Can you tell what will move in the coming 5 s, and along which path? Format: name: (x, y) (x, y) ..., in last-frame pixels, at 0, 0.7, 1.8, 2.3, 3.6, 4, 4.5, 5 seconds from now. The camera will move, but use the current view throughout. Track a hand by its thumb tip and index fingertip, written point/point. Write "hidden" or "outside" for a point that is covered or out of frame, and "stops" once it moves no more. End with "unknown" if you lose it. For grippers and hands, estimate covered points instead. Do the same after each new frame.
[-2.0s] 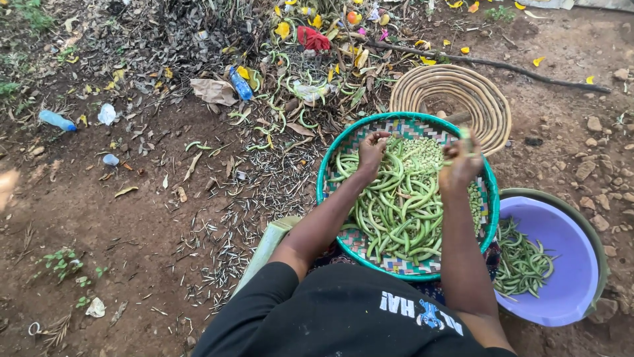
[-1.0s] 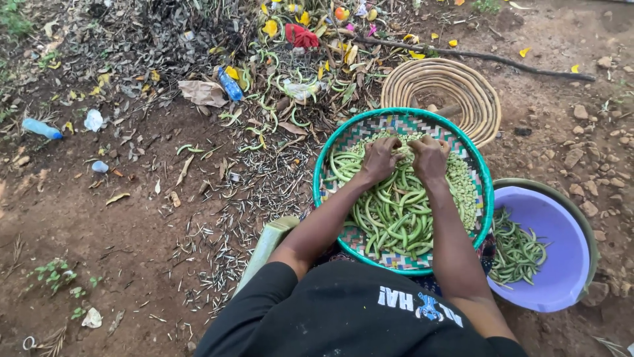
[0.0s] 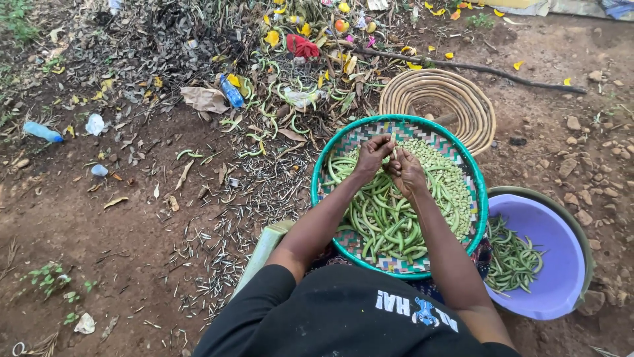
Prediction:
green bean pod: (394, 148) (383, 140) (392, 141) (390, 141) (393, 142) (396, 145) (388, 148) (387, 147)
left hand: (393, 141)/(395, 140) (390, 140)/(388, 139) (393, 144)/(396, 143) (393, 143)/(394, 140) (396, 145)/(396, 142) (396, 145)/(395, 147) (395, 152)/(394, 155) (394, 153)/(395, 158)
right hand: (399, 147)/(392, 155) (391, 153)/(392, 151) (395, 159)/(395, 159) (391, 158)/(391, 158) (394, 160)/(393, 161) (396, 158)/(397, 158) (402, 153)/(401, 156) (400, 148)/(398, 149)

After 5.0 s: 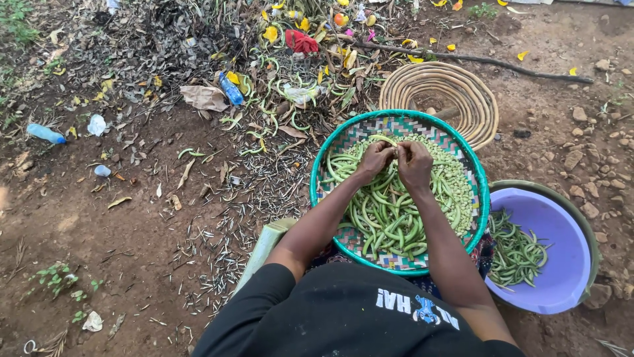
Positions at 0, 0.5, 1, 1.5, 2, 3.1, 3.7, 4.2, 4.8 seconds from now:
green bean pod: (387, 141) (389, 142) (389, 144) (391, 147) (394, 144) (393, 144) (395, 146) (395, 145) (396, 151)

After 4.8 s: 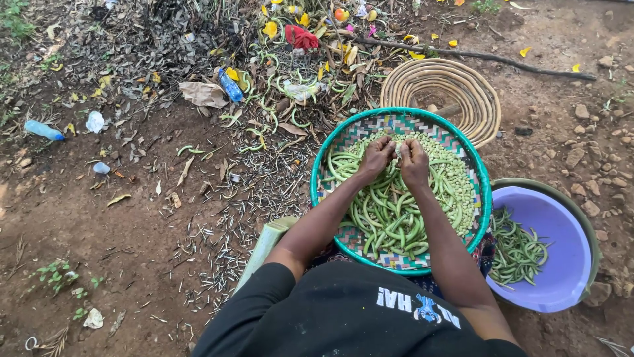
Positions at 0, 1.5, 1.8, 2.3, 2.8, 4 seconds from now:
green bean pod: hidden hidden (390, 159) (408, 137) (395, 140) (381, 131)
left hand: (393, 139)/(398, 144) (370, 128)/(378, 125) (371, 126)/(379, 126) (390, 134)/(394, 132) (401, 142)/(403, 139) (381, 127)/(377, 135)
right hand: (406, 143)/(401, 149) (388, 168)/(385, 167) (391, 161)/(390, 159) (432, 134)/(425, 134) (407, 141)/(404, 142) (393, 146)/(391, 144)

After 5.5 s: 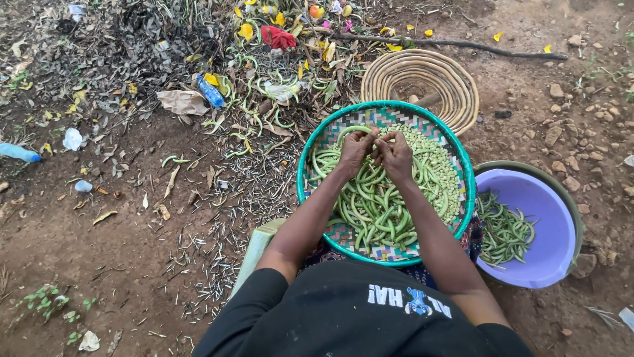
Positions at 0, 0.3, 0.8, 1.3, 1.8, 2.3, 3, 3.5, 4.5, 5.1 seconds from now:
green bean pod: (361, 129) (362, 128) (361, 129) (354, 129) (357, 133) (363, 129) (376, 132) (381, 118) (370, 120) (371, 128)
right hand: (377, 138)/(380, 140) (387, 133)/(386, 140) (377, 138)/(381, 144) (398, 134)/(391, 133) (372, 142)/(366, 125) (375, 142)/(378, 139) (389, 136)/(389, 143) (390, 134)/(387, 140) (380, 139)/(378, 146) (382, 141)/(381, 142)

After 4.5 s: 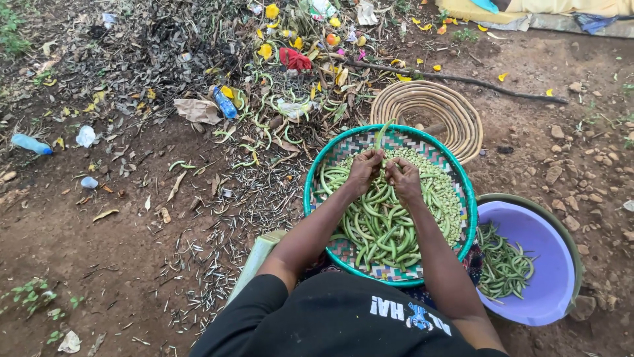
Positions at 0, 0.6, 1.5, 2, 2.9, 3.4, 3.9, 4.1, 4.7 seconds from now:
green bean pod: (380, 141) (381, 148) (379, 145) (382, 144) (382, 151) (378, 157) (381, 156) stops
left hand: (381, 149)/(383, 158) (390, 155)/(385, 162) (383, 149)/(385, 157) (384, 151)/(387, 157) (388, 151)/(391, 160) (385, 161)/(386, 161) (388, 154)/(394, 149) (389, 153)/(391, 149) (393, 157)/(387, 162)
right hand: (389, 159)/(386, 165) (391, 161)/(389, 162) (390, 163)/(385, 164) (390, 160)/(390, 166) (394, 164)/(392, 166) (393, 162)/(392, 164) (394, 160)/(394, 155) (393, 160)/(391, 155) (393, 160)/(388, 163)

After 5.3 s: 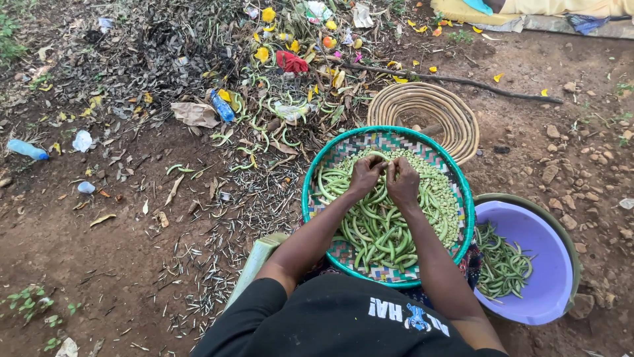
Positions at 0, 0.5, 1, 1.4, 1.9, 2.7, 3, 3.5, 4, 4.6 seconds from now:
left hand: (385, 160)/(387, 164) (389, 159)/(386, 171) (382, 160)/(380, 173) (387, 160)/(388, 165) (388, 158)/(388, 166) (370, 151)/(379, 157) (383, 153)/(379, 157) (383, 156)/(380, 162) (391, 161)/(384, 168) (382, 165)/(384, 161)

